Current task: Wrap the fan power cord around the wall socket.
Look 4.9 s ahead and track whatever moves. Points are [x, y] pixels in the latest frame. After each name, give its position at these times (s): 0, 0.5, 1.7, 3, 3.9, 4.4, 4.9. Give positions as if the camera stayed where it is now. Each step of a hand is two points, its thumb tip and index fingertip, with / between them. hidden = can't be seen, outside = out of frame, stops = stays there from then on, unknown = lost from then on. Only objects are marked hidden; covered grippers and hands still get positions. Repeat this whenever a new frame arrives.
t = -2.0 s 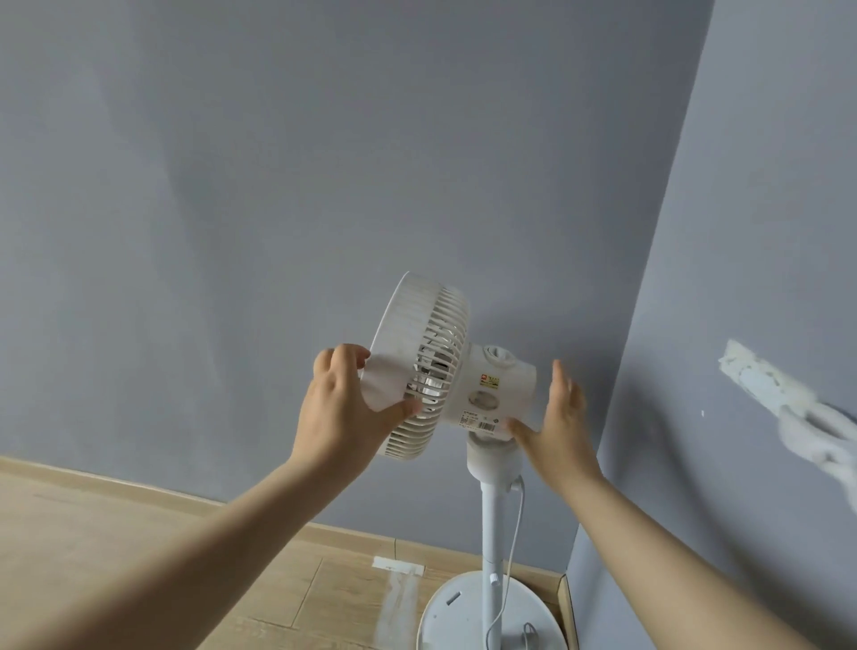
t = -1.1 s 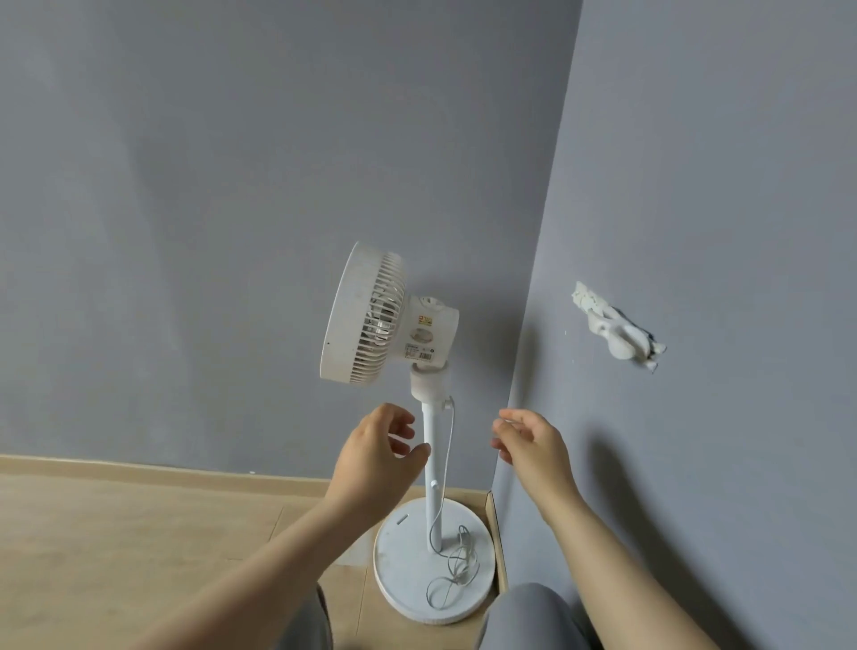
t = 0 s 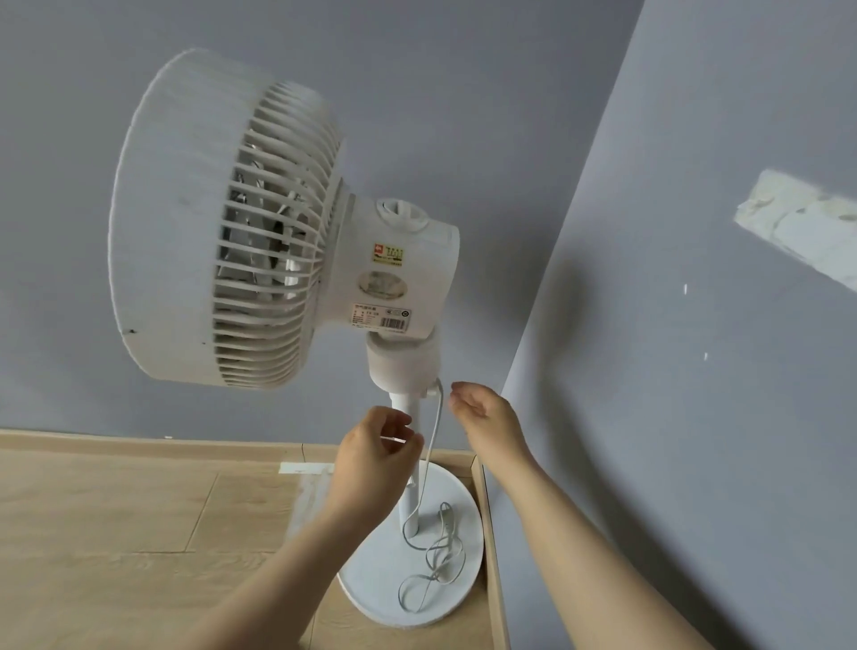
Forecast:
white fan power cord: [426, 539] [450, 528] [591, 600] [788, 542] [804, 582] outside [721, 439]
left hand: [413, 432]/[408, 421] [426, 413]/[427, 410] [528, 420]/[517, 426] [755, 282]/[715, 355] [837, 295]/[839, 352] [772, 276]/[743, 297] outside
right hand: [451, 397]/[448, 385] [464, 423]/[447, 437] [647, 562]/[614, 574] unknown

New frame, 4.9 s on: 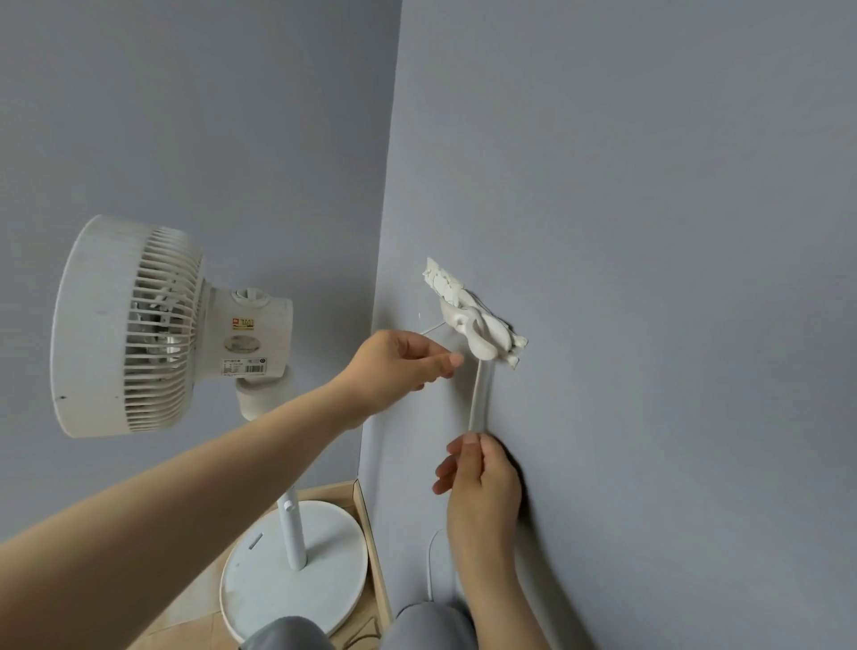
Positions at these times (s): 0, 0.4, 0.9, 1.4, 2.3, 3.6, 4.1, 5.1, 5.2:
white fan power cord: [475, 402] [460, 422] [423, 399] [376, 419] [357, 365] [391, 321] [384, 359] [420, 438] [422, 437]
left hand: [462, 357]/[454, 366] [478, 392]/[480, 400] [409, 420]/[413, 421] [369, 441]/[369, 437] [340, 409]/[333, 418] [366, 363]/[367, 372] [357, 393]/[361, 404] [387, 459]/[390, 468] [385, 462]/[388, 469]
right hand: [476, 439]/[450, 457] [455, 456]/[430, 469] [443, 460]/[430, 448] [394, 390]/[378, 380] [401, 321]/[398, 335] [460, 244]/[454, 256] [474, 299]/[476, 301] [483, 415]/[477, 381] [472, 417]/[472, 381]

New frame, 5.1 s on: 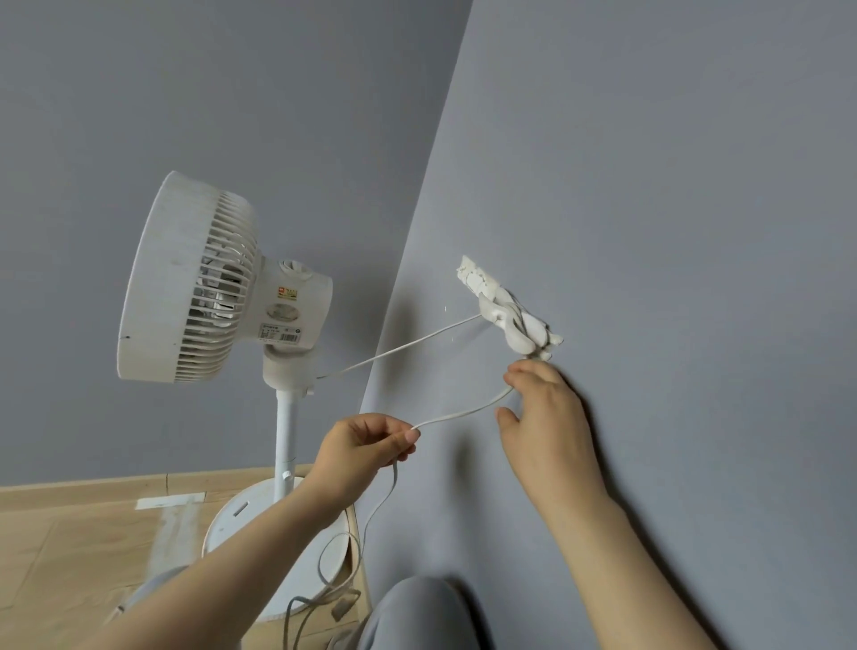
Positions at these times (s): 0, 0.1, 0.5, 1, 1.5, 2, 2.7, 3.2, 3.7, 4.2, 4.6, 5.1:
white fan power cord: [449, 417] [449, 416] [439, 424] [423, 404] [402, 414] [383, 399] [379, 362] [396, 347] [422, 341] [439, 335] [449, 349] [455, 379]
left hand: [415, 432]/[416, 440] [411, 435]/[413, 442] [411, 462]/[413, 469] [374, 436]/[381, 449] [368, 439]/[375, 450] [349, 442]/[360, 449] [353, 400]/[361, 408] [381, 410]/[387, 427] [385, 422]/[396, 418] [388, 426]/[395, 417] [389, 425]/[397, 426] [386, 425]/[394, 431]
right hand: [510, 402]/[506, 372] [498, 403]/[500, 372] [480, 386]/[478, 363] [469, 391]/[465, 366] [426, 402]/[410, 386] [417, 367]/[408, 374] [415, 333]/[411, 343] [431, 293]/[431, 302] [468, 265]/[464, 273] [497, 260]/[491, 262] [520, 283]/[515, 286] [530, 348]/[516, 343]

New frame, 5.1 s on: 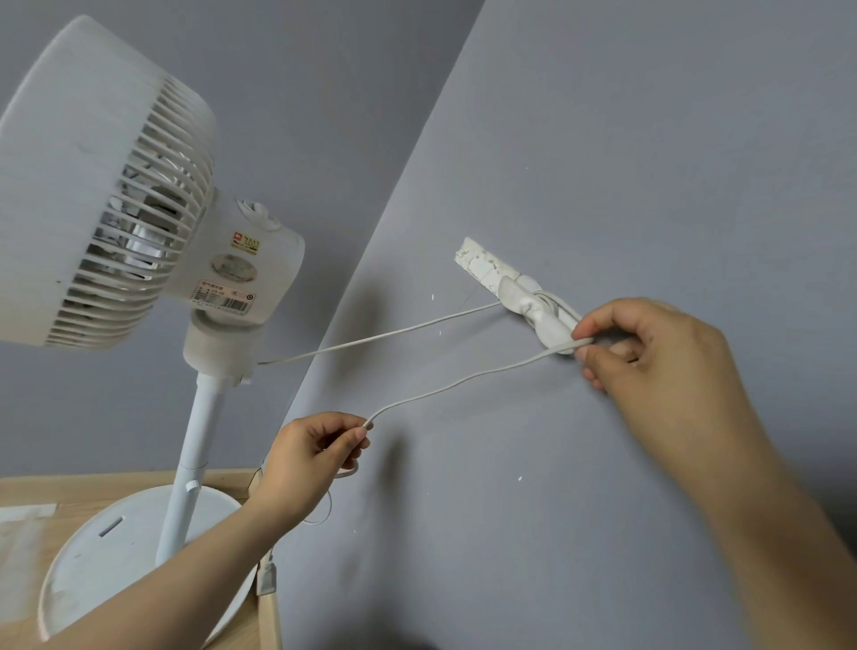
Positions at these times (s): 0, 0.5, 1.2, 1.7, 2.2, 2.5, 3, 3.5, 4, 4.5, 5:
white fan power cord: [469, 378] [462, 400] [429, 405] [391, 406] [377, 366] [382, 356] [407, 332] [423, 328] [452, 338] [469, 366] [469, 407]
left hand: [359, 429]/[371, 436] [348, 438]/[363, 440] [357, 444]/[358, 446] [353, 436]/[342, 441] [351, 420]/[358, 440] [346, 425]/[359, 427] [350, 430]/[359, 454] [350, 426]/[356, 450] [358, 427]/[367, 455] [357, 436]/[362, 467] [357, 440]/[364, 471]
right hand: [584, 347]/[573, 339] [576, 396]/[552, 372] [499, 397]/[491, 368] [423, 386]/[402, 368] [416, 332]/[416, 337] [421, 311]/[420, 318] [464, 267]/[463, 271] [495, 244]/[491, 244] [551, 247]/[550, 250] [583, 311]/[572, 312] [567, 388]/[565, 379]

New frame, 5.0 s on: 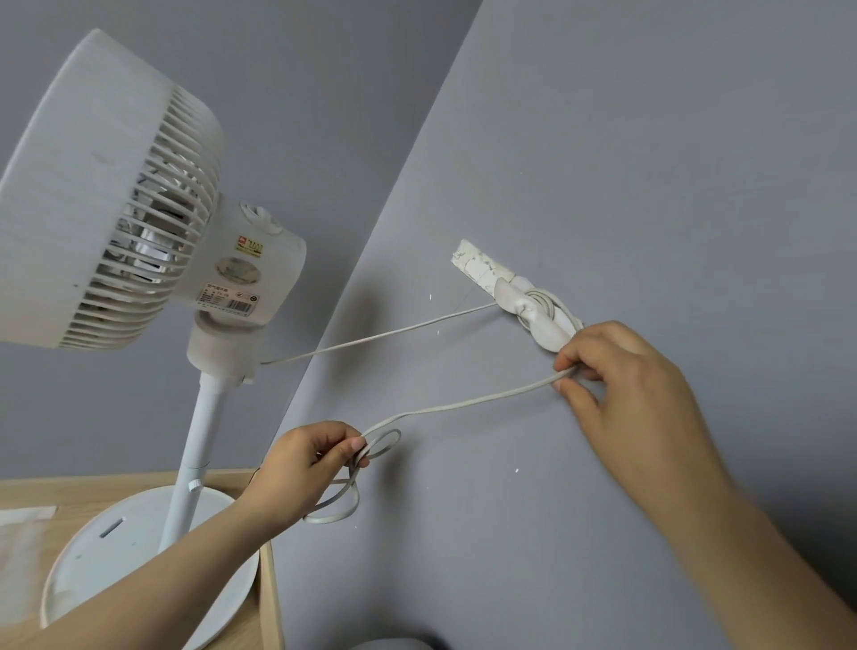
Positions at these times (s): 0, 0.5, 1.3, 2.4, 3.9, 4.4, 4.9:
white fan power cord: [466, 402] [444, 409] [438, 440] [366, 470] [374, 405] [367, 369] [392, 332]
left hand: [358, 436]/[366, 464] [354, 447]/[355, 461] [351, 502]/[354, 510] [263, 459]/[269, 473] [304, 438]/[301, 456] [305, 427]/[303, 443] [322, 423]/[324, 426]
right hand: [558, 383]/[556, 374] [506, 404]/[513, 378] [460, 400]/[483, 389] [406, 442]/[391, 448] [436, 368]/[427, 349] [429, 318]/[427, 327] [465, 264]/[462, 274]

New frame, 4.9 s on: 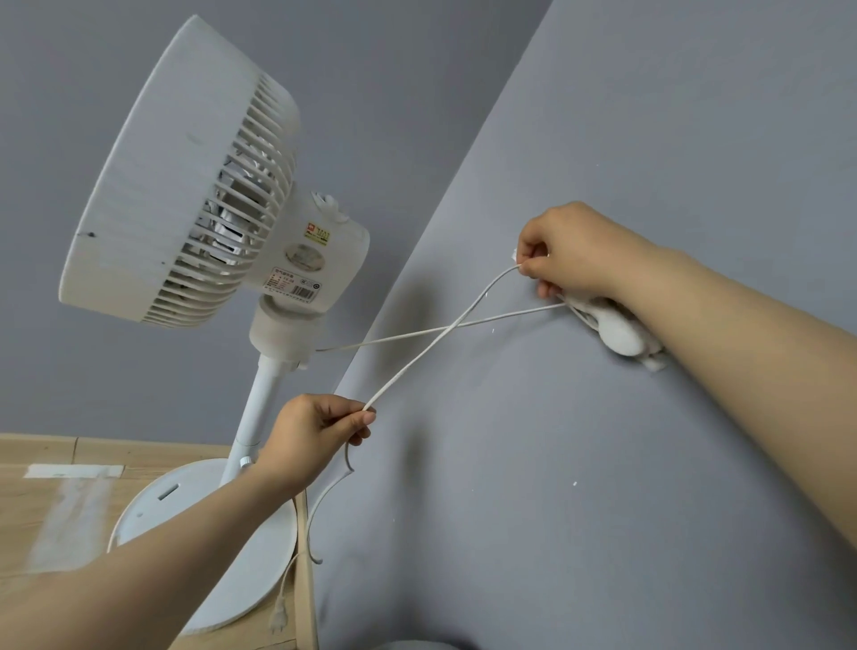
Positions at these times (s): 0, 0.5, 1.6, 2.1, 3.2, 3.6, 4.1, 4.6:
white fan power cord: [450, 327] [454, 324] [494, 358] [505, 405] [478, 426] [453, 438] [426, 405] [420, 393]
left hand: [373, 414]/[376, 417] [367, 413]/[372, 415] [374, 420]/[372, 435] [384, 429]/[383, 443] [381, 446]/[382, 460] [391, 468]/[392, 487] [369, 446]/[371, 446] [360, 415]/[348, 425]
right hand: [531, 262]/[528, 272] [547, 258]/[545, 260] [656, 302]/[624, 295] [662, 359]/[627, 352] [570, 422]/[575, 382] [517, 386]/[510, 380] [481, 357]/[469, 352] [471, 381]/[451, 366]

